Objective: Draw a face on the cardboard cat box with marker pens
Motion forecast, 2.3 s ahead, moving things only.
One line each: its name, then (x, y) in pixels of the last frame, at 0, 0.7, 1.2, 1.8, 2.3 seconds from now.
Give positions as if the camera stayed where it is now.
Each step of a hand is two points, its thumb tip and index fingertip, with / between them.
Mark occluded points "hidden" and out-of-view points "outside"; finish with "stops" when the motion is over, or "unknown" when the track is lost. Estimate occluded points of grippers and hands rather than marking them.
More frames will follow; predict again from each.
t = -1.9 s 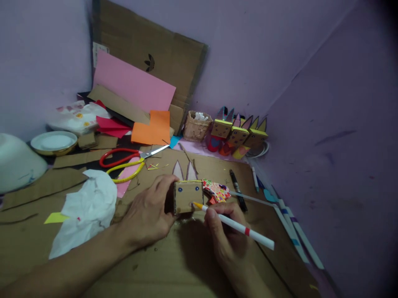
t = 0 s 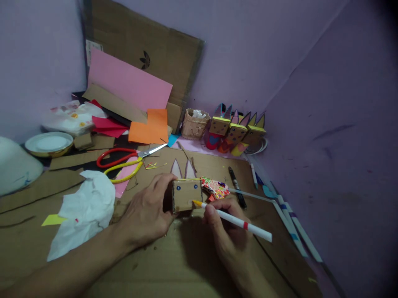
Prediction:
white marker with yellow tip and red band: (233, 220) (254, 221) (230, 210) (223, 222) (217, 225)
small white cap of yellow marker: hidden (151, 191) (150, 189) (176, 216) (182, 227)
left hand: (173, 206)/(177, 181) (159, 194)/(164, 168) (153, 190)/(153, 195) (178, 215)/(175, 221) (180, 225)/(183, 240)
right hand: (208, 206)/(208, 212) (224, 201)/(222, 207) (214, 201)/(213, 210) (204, 217)/(203, 219) (193, 226)/(197, 226)

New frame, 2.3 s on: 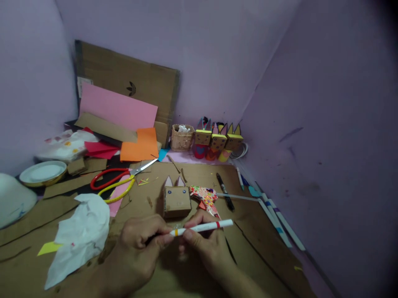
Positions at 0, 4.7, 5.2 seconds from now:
white marker with yellow tip and red band: (203, 228) (192, 123) (192, 123)
white marker with purple band: (290, 229) (170, 250) (171, 242)
white cap of purple marker: (272, 204) (152, 232) (155, 229)
right hand: (181, 231)/(187, 232) (168, 251)/(162, 274) unknown

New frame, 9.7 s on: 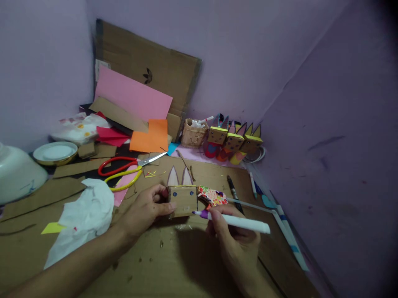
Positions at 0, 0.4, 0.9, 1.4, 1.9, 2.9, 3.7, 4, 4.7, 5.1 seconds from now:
white marker with purple band: (233, 220) (224, 223) (221, 223) (223, 218) (222, 220) (224, 219) (226, 220) (223, 221) stops
right hand: (211, 210)/(208, 217) (204, 214)/(199, 212) (200, 215)/(196, 212) (205, 209)/(202, 212) (202, 213)/(198, 214) (205, 211)/(200, 213) (208, 212)/(205, 217) (203, 214)/(200, 216) (206, 212)/(204, 216) (203, 213)/(200, 215)

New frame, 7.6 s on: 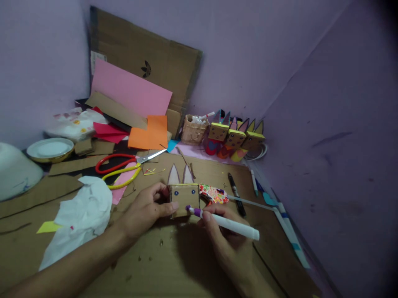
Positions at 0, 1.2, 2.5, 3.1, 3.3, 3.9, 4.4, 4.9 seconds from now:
white marker with purple band: (225, 223) (225, 223) (230, 217) (230, 219) (229, 218) (229, 218) (229, 216) (233, 214)
right hand: (205, 213)/(202, 217) (207, 213)/(203, 217) (211, 207)/(207, 210) (210, 207)/(208, 211) (210, 207)/(206, 209) (209, 208)/(206, 211) (210, 206)/(206, 209) (215, 205)/(211, 208)

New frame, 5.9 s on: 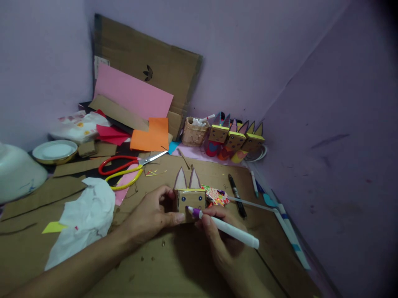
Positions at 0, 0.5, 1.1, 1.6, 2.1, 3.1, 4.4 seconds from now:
white marker with purple band: (224, 227) (223, 227) (225, 224) (235, 216) (233, 215) (231, 214) (239, 215)
left hand: (190, 215)/(177, 203) (189, 216)/(178, 203) (189, 216)/(177, 203) (183, 208)/(173, 199) stops
right hand: (204, 217)/(200, 216) (203, 218)/(200, 220) (206, 214)/(203, 215) (218, 205)/(215, 211) (217, 205)/(212, 210) (214, 205)/(210, 209) (219, 204)/(215, 210)

